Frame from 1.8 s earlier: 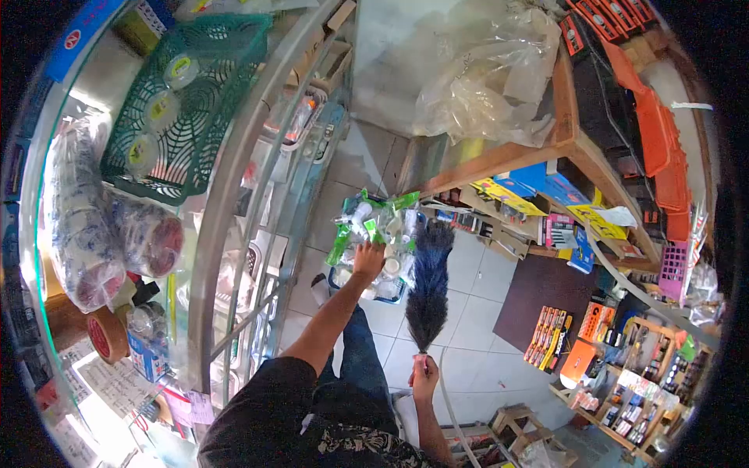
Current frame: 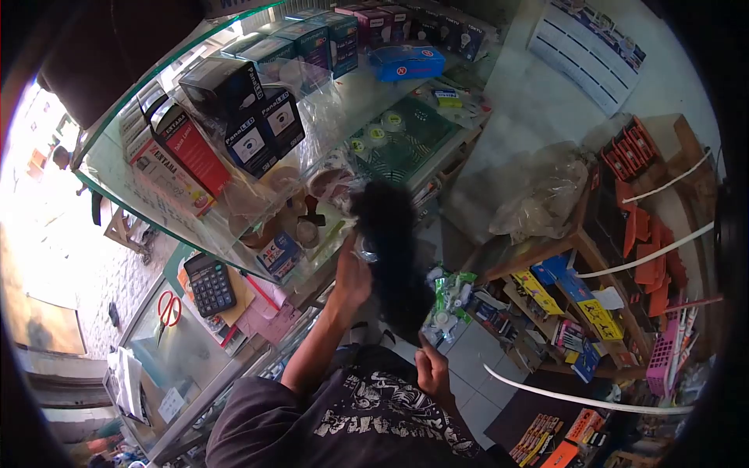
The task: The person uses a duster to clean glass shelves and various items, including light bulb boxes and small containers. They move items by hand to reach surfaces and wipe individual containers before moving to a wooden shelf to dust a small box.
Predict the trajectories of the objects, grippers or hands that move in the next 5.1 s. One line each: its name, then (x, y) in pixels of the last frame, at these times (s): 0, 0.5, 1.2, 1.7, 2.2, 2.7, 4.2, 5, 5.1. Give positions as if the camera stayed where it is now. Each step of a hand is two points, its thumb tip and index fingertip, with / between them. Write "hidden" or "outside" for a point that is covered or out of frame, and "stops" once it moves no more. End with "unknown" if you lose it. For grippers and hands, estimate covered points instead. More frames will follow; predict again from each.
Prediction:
black feather duster: (396, 263) (393, 255) (415, 245) (409, 253) (410, 248) (390, 254) (383, 263) (423, 258) (408, 262)
small clear container with yellow-green label: (365, 248) (373, 251) (383, 255) (385, 239) (381, 247) hidden hidden (392, 259) (388, 262)
left hand: (367, 241)/(378, 223) (375, 241)/(388, 227) (383, 241)/(398, 234) (376, 245)/(387, 235) (362, 234)/(383, 224) (365, 235)/(376, 218) (373, 283)/(381, 249) (381, 246)/(389, 238) (392, 256)/(407, 252)
right hand: (415, 358)/(414, 340) (418, 349)/(419, 328) (417, 343)/(420, 323) (417, 347)/(419, 326) (416, 344)/(417, 324) (415, 343)/(416, 323) (428, 353)/(421, 355) (433, 347)/(427, 348) (427, 349)/(422, 346)

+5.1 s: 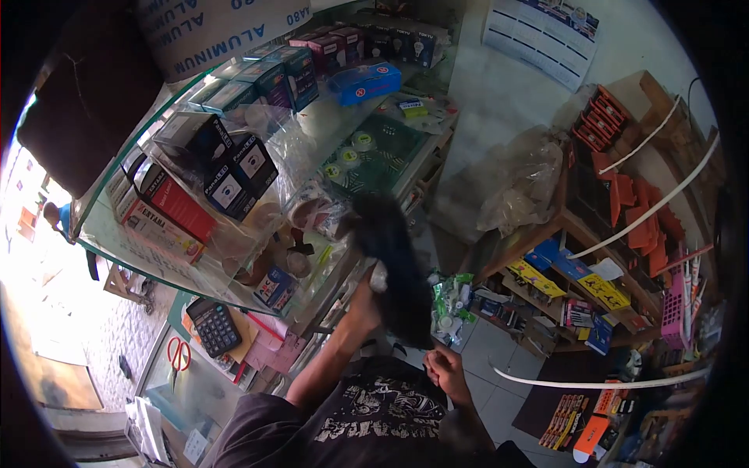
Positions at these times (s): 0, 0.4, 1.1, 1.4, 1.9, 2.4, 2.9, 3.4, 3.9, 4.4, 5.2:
black feather duster: (398, 275) (401, 270) (451, 192) (428, 154) (431, 143) (472, 174) (485, 213) (494, 234) (481, 287) (462, 388) (470, 369)
small clear container with yellow-green label: (378, 278) (383, 282) (418, 260) (396, 186) (363, 161) (354, 163) (352, 175) (351, 179) (353, 188) stops
left hand: (381, 272)/(395, 266) (384, 265)/(401, 261) (411, 247)/(417, 246) (391, 194)/(384, 189) (362, 159)/(363, 156) (360, 172)/(359, 168) (366, 177)/(362, 177) (366, 183)/(362, 181) (441, 291)/(438, 281) (424, 327)/(420, 310) (432, 319)/(424, 310)
right hand: (431, 355)/(425, 352) (429, 348)/(425, 335) (430, 262)/(439, 264) (407, 189)/(419, 198) (408, 173)/(414, 181) (455, 224)/(460, 230) (470, 258)/(473, 262) (478, 279)/(480, 280) (475, 338)/(474, 345) (450, 418)/(448, 425) (459, 401)/(457, 408)

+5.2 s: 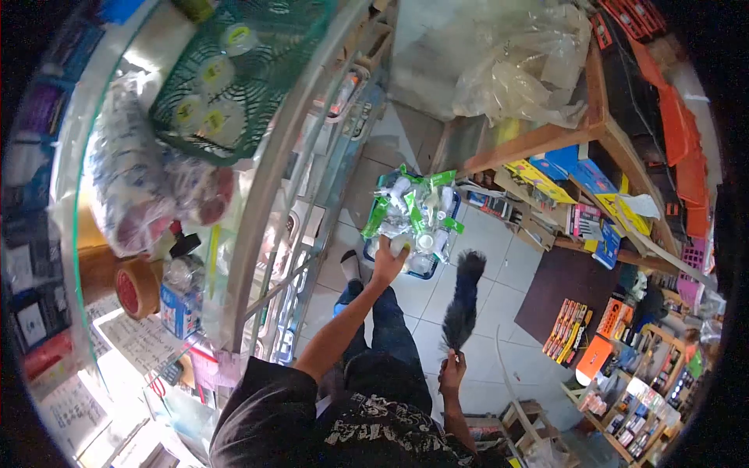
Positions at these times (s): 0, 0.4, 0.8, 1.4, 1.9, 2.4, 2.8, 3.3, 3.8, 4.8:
black feather duster: (462, 307) (403, 278) (362, 251) (344, 310) (342, 308) (368, 299) (338, 314) (334, 316) (337, 307) (328, 310)
small clear container with yellow-green label: (400, 246) (342, 243) hidden hidden hidden hidden hidden hidden hidden hidden
left hand: (405, 251)/(394, 240) (328, 240)/(340, 218) (309, 262)/(346, 238) (280, 272)/(325, 246) (227, 269)/(271, 223) (209, 311)/(192, 331) (289, 275)/(261, 248) (227, 316)/(254, 259) (231, 280)/(247, 251) (255, 327)/(247, 264)
right hand: (452, 350)/(450, 358) (424, 353)/(424, 363) (407, 355)/(409, 359) (420, 381)/(421, 380) (422, 386)/(420, 384) (423, 388)/(427, 391) (417, 388)/(421, 391) (417, 390)/(423, 393) stops

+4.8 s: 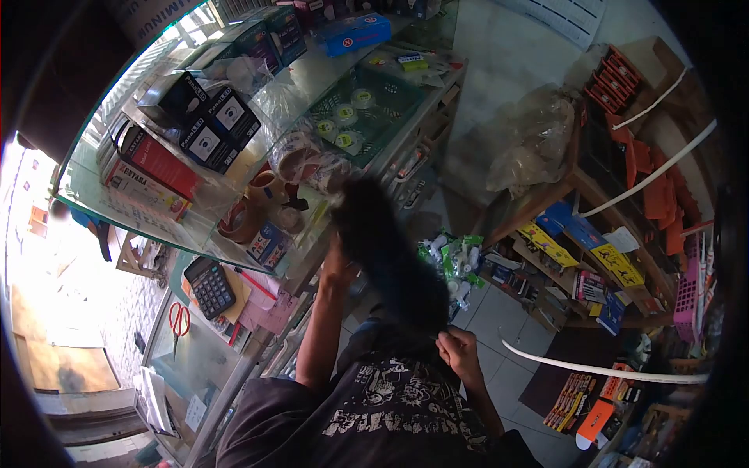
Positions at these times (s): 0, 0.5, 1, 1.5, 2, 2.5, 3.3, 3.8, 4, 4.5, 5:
black feather duster: (392, 260) (393, 255) (392, 248) (456, 186) (437, 116) (414, 80) (471, 99) (490, 137) (487, 160) (477, 287) (470, 328)
small clear container with yellow-green label: hidden hidden hidden (390, 222) (387, 142) (364, 101) (367, 119) (362, 127) (362, 122) (369, 125) (369, 125)
left hand: (361, 230)/(365, 201) (345, 216)/(364, 203) (375, 237)/(375, 226) (378, 226)/(382, 215) (380, 164)/(373, 153) (364, 100)/(357, 101) (373, 119)/(369, 115) (367, 131)/(363, 128) (371, 130)/(367, 122) (421, 297)/(422, 287) (427, 305)/(434, 299)
right hand: (438, 338)/(444, 352) (432, 332)/(437, 347) (429, 329)/(433, 344) (443, 262)/(444, 268) (402, 146)/(407, 151) (379, 101)/(388, 103) (433, 146)/(440, 147) (456, 187)/(460, 193) (469, 220)/(470, 222) (464, 329)/(460, 331) (455, 360)/(450, 364)

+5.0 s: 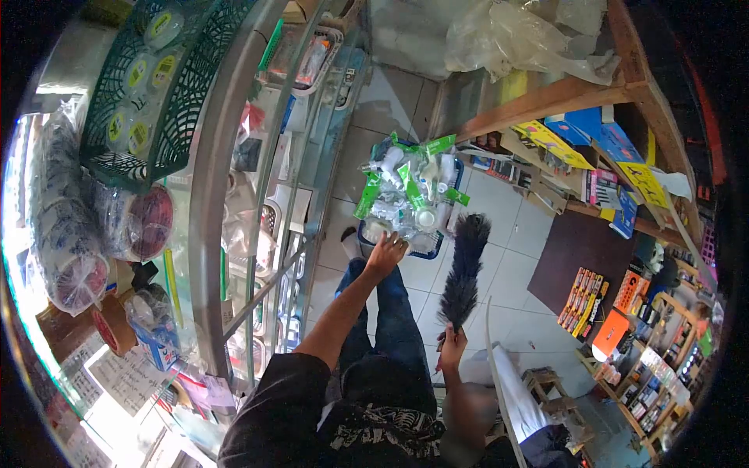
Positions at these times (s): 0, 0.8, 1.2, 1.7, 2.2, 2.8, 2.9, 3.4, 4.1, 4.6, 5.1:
black feather duster: (462, 275) (449, 247) (307, 306) (290, 299) (273, 296) (239, 327) (237, 322) (246, 313) (289, 280) (237, 285) (252, 312)
small clear container with yellow-green label: (393, 240) (319, 261) (297, 280) (258, 315) (199, 369) hidden hidden hidden (146, 323) (171, 330) (193, 336)
left hand: (399, 251)/(405, 241) (307, 263)/(320, 236) (253, 271)/(277, 242) (191, 358)/(228, 314) (149, 366)/(169, 322) (142, 332)/(142, 290) (135, 352)/(131, 323) (138, 322)/(146, 280) (122, 330)/(120, 292) (218, 358)/(264, 326) (144, 323)/(166, 267)
right hand: (451, 324)/(446, 329) (447, 332)/(440, 336) (397, 391)/(391, 367) (389, 400)/(381, 377) (379, 405)/(372, 377) (368, 410)/(357, 391) (373, 407)/(362, 389) (370, 406)/(361, 384) (391, 399)/(383, 383) (359, 401)/(344, 367) (372, 401)/(365, 379)

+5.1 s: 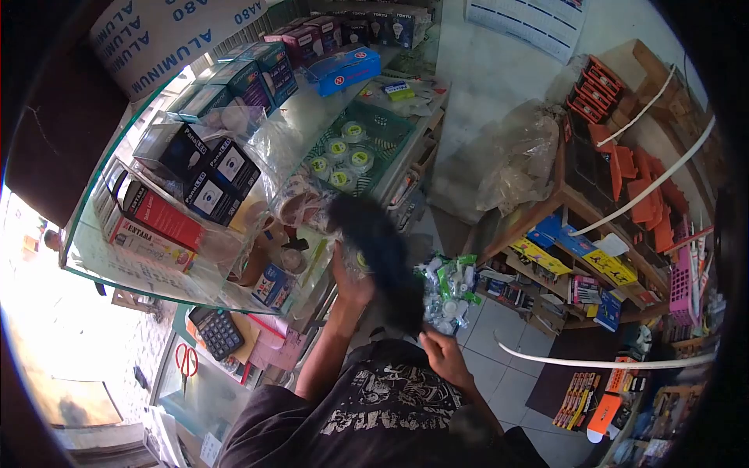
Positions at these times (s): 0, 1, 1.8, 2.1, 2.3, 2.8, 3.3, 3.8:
black feather duster: (384, 267) (363, 292) (404, 257) (394, 273) (394, 259) (392, 268) (399, 267) (396, 258)
small clear container with yellow-green label: (358, 260) hidden (381, 263) (381, 270) (381, 274) (382, 283) (382, 291) hidden
left hand: (338, 241)/(369, 225) (341, 236)/(358, 207) (361, 278)/(381, 245) (343, 234)/(376, 228) (344, 240)/(377, 235) (359, 246)/(379, 239) (371, 245)/(396, 246) (381, 252)/(401, 247)
right hand: (427, 335)/(423, 325) (424, 352)/(419, 335) (436, 332)/(429, 340) (436, 347)/(436, 358) (438, 335)/(438, 347) (443, 334)/(441, 346) (451, 332)/(454, 345) (438, 330)/(440, 345)

